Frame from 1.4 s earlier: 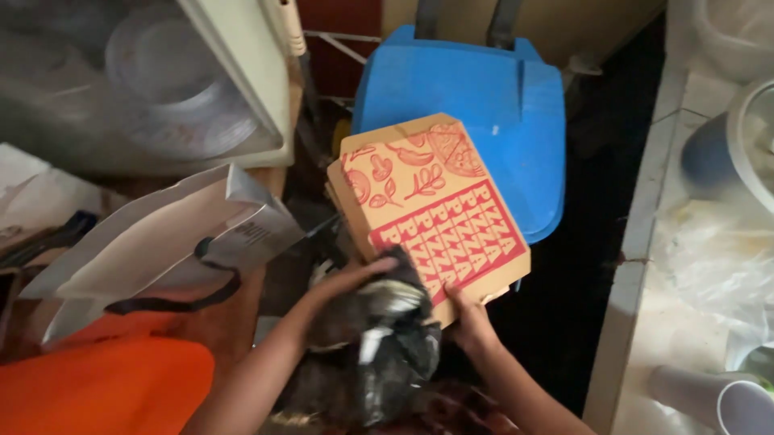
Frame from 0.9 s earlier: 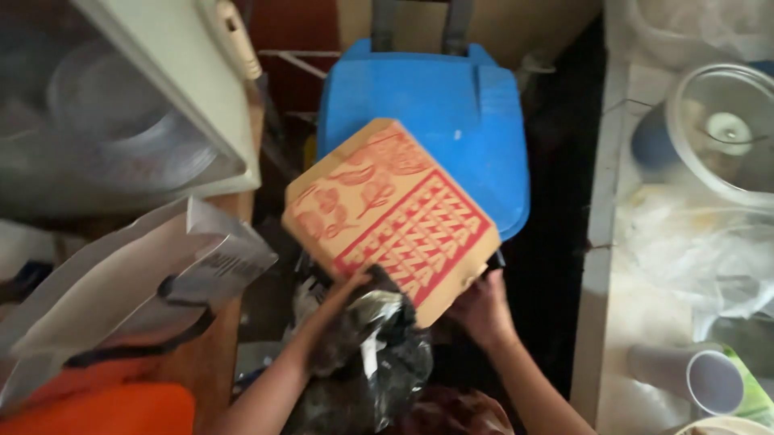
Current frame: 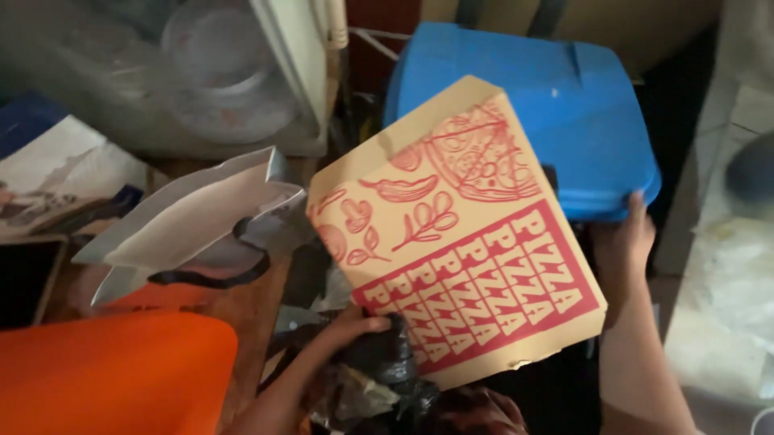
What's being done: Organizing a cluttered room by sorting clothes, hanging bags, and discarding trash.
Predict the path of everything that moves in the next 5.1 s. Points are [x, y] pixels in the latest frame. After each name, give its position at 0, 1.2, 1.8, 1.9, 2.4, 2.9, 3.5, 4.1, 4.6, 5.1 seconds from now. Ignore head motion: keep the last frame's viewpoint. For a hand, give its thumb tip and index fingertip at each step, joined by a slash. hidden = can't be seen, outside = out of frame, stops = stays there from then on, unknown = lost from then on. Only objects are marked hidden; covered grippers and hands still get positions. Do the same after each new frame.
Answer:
cardboard pizza box: [457, 236] [505, 149] [474, 185] [474, 185] hidden hidden hidden hidden hidden hidden
crumpled black plastic bag: [375, 375] [459, 236] [484, 138] [499, 147] hidden hidden hidden hidden hidden hidden
blue trash bin lid: [532, 115] [593, 19] [608, 22] [604, 24] [557, 93] [519, 153] hidden hidden hidden hidden
left hand: [385, 327]/[390, 293] [486, 162]/[492, 185] [394, 89]/[413, 102] [409, 110]/[419, 120] [452, 268]/[449, 260] [379, 323]/[379, 322] outside outside outside outside
right hand: [641, 195]/[619, 196] outside/[732, 43] outside/[742, 61] outside/[740, 66] [669, 172]/[649, 170] [499, 246]/[505, 231] outside outside outside outside

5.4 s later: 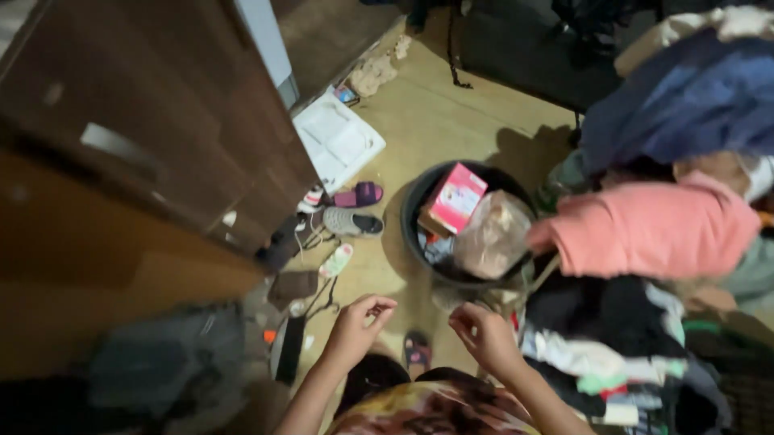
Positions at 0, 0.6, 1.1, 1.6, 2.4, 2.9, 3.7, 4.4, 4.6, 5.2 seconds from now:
beige shorts: [373, 75] [373, 75] [373, 75] [373, 75] [384, 74] [368, 107] [380, 71] outside outside outside
small beige cloth: [402, 46] [402, 46] [402, 46] [402, 46] [414, 48] [398, 42] [399, 30] outside outside hidden
pink and blue wrapper: [345, 94] [345, 94] [345, 94] [345, 94] [345, 94] [341, 95] [364, 58] hidden hidden hidden
left hand: [391, 311]/[392, 305] [375, 48]/[378, 49] outside outside [384, 64]/[367, 59] [358, 97]/[345, 92] [376, 58]/[372, 66] outside outside outside
right hand: [451, 323]/[455, 321] [418, 87]/[411, 65] outside outside [409, 59]/[411, 56] [400, 44]/[401, 46] [408, 29]/[407, 30] outside outside outside

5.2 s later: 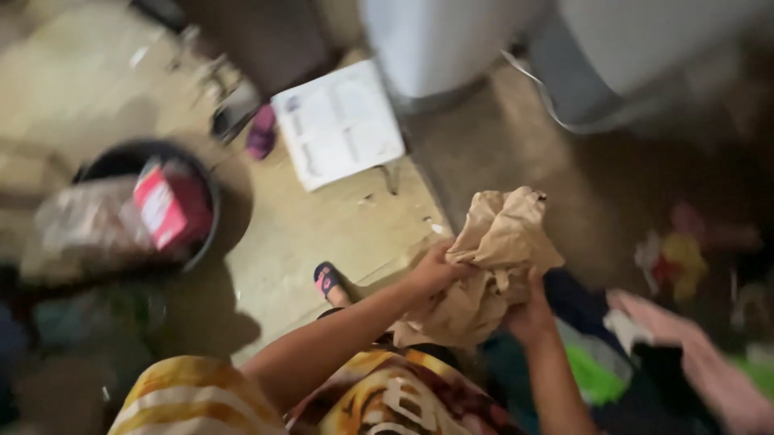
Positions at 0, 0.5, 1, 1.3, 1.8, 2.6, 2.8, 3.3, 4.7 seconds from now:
beige shorts: [484, 266] [313, 231] [196, 144] [69, 100] outside outside outside outside outside
left hand: [479, 271]/[483, 250] [274, 236]/[271, 210] [145, 186]/[136, 196] [58, 118]/[101, 110] outside outside outside outside outside
right hand: [540, 274]/[513, 268] [343, 219]/[332, 219] [193, 149]/[194, 141] [64, 94]/[69, 91] outside/[10, 7] outside outside outside outside

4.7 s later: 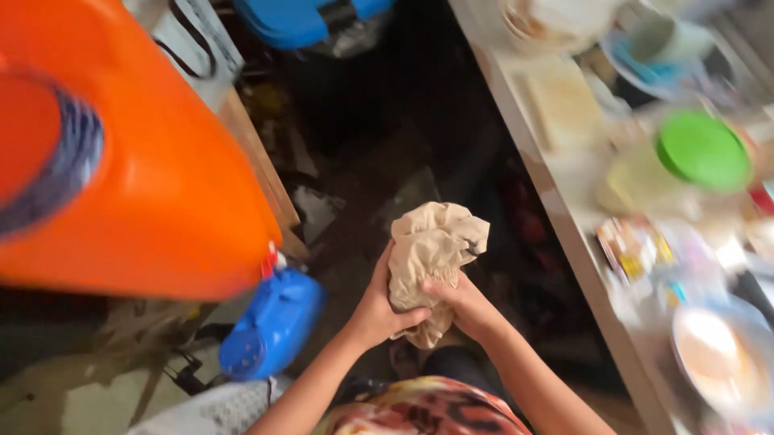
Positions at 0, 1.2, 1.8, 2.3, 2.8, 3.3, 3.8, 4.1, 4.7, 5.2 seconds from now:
blue trash bin lid: [308, 14] outside outside outside outside outside outside outside hidden hidden
beige shorts: [433, 266] [312, 63] [315, 21] outside outside [293, 6] [331, 30] [378, 90] outside outside
left hand: [428, 312]/[394, 237] [305, 60]/[311, 70] [316, 18]/[308, 28] outside outside [276, 11]/[268, 15] [315, 41]/[310, 47] [368, 74]/[356, 98] [409, 431]/outside outside
right hand: [429, 286]/[416, 262] [387, 5]/[391, 20] outside outside outside outside [380, 12]/[366, 15] [369, 77]/[321, 80] [392, 414]/outside outside

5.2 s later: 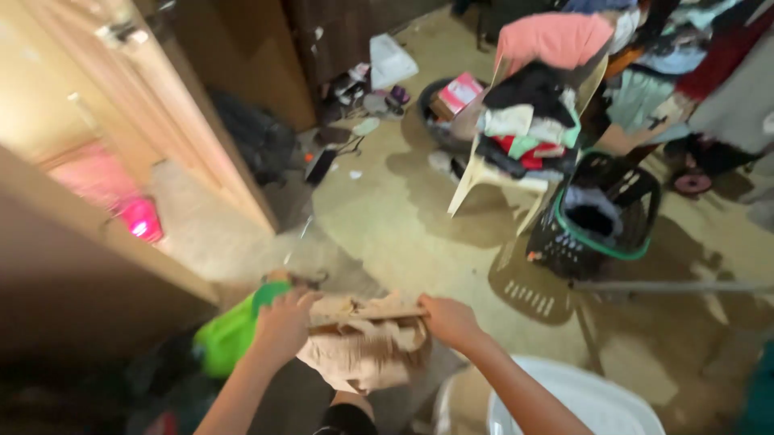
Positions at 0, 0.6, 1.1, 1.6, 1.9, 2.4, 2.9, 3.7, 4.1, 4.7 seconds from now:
beige shorts: [363, 341] [380, 180] [410, 60] outside outside outside outside outside outside outside
left hand: [298, 321]/[320, 291] [359, 137]/[368, 132] [385, 29]/[381, 36] outside outside outside outside outside outside outside
right hand: [423, 312]/[421, 301] [419, 169]/[415, 167] [438, 51]/[439, 56] outside outside outside outside outside outside outside

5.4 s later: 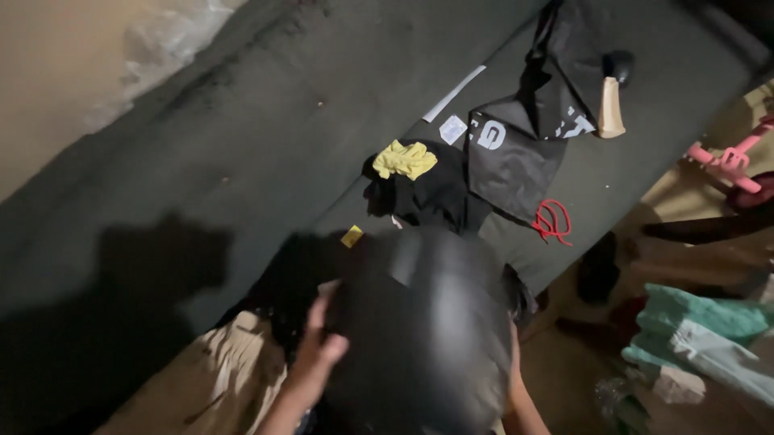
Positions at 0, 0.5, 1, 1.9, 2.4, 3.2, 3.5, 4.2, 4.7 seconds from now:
black motorcycle helmet: [417, 332] [601, 401] [639, 241] outside outside outside stops
black drawstring bag with white lettering: [538, 127] [538, 127] [538, 127] [538, 127] [538, 127] [525, 125] [519, 135] [562, 242] [662, 409]
beige handle-shaped object: [611, 108] [611, 108] [611, 108] [611, 108] [611, 108] [603, 112] [607, 126] stops
left hand: [340, 329]/[323, 290] outside/[545, 350] [614, 226]/[593, 173] outside outside [488, 138]/[477, 141] [491, 146]/[497, 142] [380, 147]/[399, 138] [596, 293]/[571, 258]
right hand: [499, 315]/[464, 319] [577, 432]/[538, 427] [693, 327]/[658, 320] [627, 74]/[613, 61] [668, 53]/[651, 30] [595, 120]/[588, 130] [533, 149]/[531, 148] outside outside

